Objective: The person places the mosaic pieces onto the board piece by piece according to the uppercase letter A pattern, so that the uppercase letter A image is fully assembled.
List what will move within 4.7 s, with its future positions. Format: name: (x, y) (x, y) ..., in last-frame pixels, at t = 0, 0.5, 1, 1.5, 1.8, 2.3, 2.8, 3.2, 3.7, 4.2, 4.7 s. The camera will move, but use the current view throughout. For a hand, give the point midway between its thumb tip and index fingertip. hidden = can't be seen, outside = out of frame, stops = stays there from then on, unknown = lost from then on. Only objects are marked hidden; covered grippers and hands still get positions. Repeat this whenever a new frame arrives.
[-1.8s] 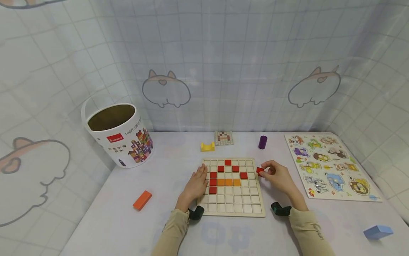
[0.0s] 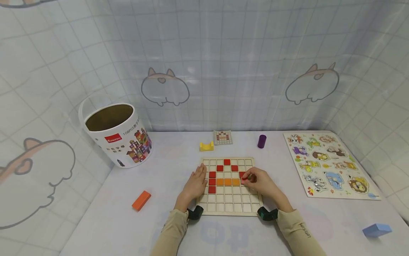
red square mosaic tile: hidden hidden (261, 171) (261, 171) (261, 171) (263, 172) (263, 173) (262, 173) (255, 174) (250, 179) (245, 186)
right hand: (239, 183) (238, 183) (252, 170) (257, 171) (257, 171) (261, 173) (261, 174) (260, 173) (254, 175) (249, 178) (242, 185)

